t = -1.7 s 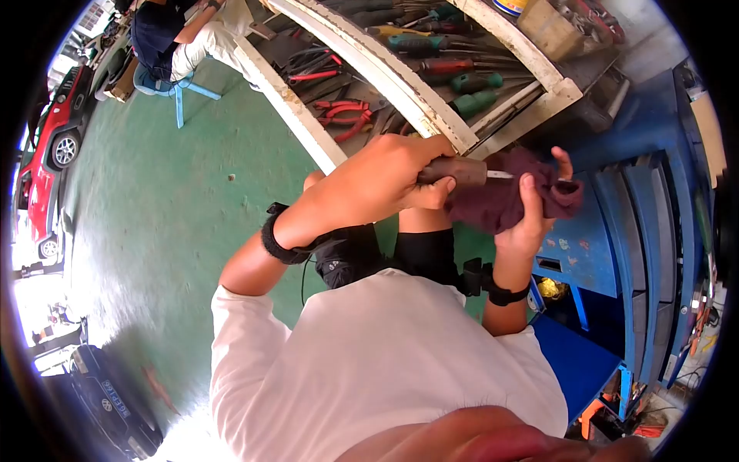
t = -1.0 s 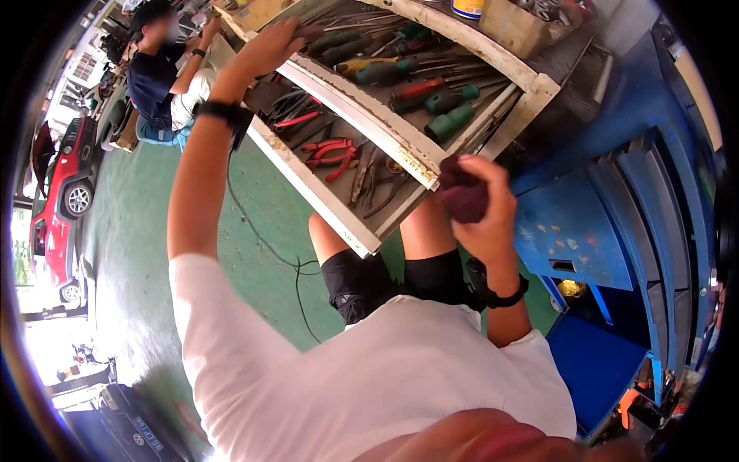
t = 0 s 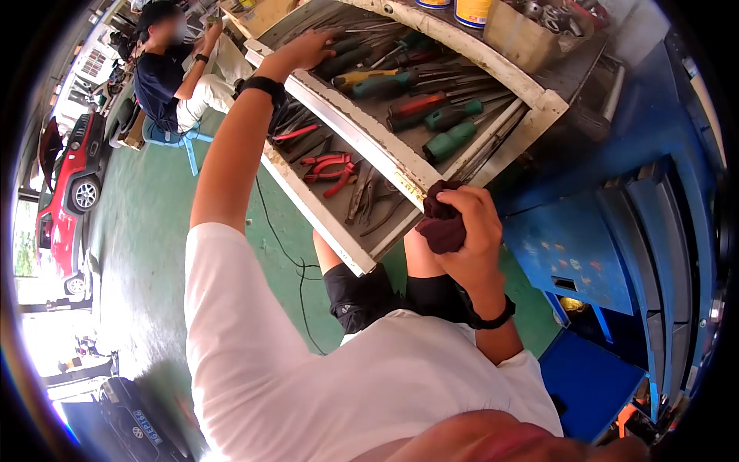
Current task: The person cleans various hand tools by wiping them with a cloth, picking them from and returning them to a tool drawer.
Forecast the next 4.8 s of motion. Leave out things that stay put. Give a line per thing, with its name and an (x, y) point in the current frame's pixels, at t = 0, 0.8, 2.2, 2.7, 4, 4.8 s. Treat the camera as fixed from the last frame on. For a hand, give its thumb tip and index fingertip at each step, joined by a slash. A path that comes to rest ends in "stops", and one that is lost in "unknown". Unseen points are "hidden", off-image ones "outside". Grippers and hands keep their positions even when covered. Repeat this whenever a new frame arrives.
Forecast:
maroon cloth: (441, 218) (441, 219) (467, 229) (499, 256) (534, 227) (531, 254)
large dark green flathead screwdriver: (350, 44) (343, 46) (354, 45) (447, 238) (524, 194) (526, 232)
left hand: (335, 51)/(345, 29) (330, 54)/(345, 38) (350, 82)/(333, 54) (410, 286)/(424, 248) (449, 247)/(446, 222) (480, 277)/(466, 237)
right hand: (427, 225)/(443, 197) (433, 228)/(442, 201) (448, 227)/(471, 202) (491, 248)/(542, 207) (568, 220)/(585, 186) (532, 261)/(589, 216)

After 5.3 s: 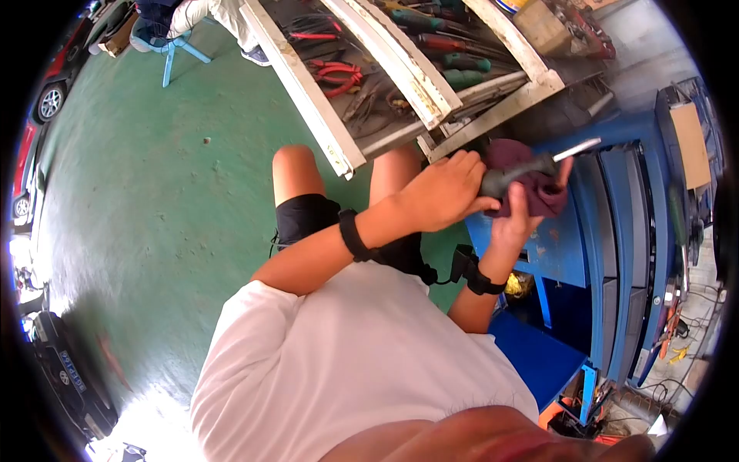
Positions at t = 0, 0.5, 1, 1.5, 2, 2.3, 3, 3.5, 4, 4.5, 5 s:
maroon cloth: (525, 185) (518, 182) (502, 174) (491, 188) (521, 187) (521, 186) (504, 192) (510, 191) (515, 178) (492, 180) (481, 166)
large dark green flathead screwdriver: (529, 172) (525, 154) (497, 145) (476, 152) (475, 159) (450, 147) (448, 121) (453, 137) (451, 126) (509, 132) (455, 111)
left hand: (494, 209)/(476, 177) (497, 168)/(491, 130) (496, 172)/(489, 141) (487, 171)/(491, 155) (481, 202)/(482, 173) (466, 175)/(468, 153) (455, 127)/(466, 118) (486, 131)/(471, 129) (488, 138)/(467, 146) (402, 75)/(450, 100) (463, 133)/(467, 107)
right hand: (513, 184)/(566, 161) (494, 176)/(550, 153) (486, 162)/(531, 147) (477, 172)/(514, 163) (490, 177)/(534, 175) (548, 182)/(554, 173) (529, 180)/(533, 160) (499, 181)/(538, 159) (484, 177)/(532, 145) (489, 169)/(518, 148) (454, 159)/(490, 139)

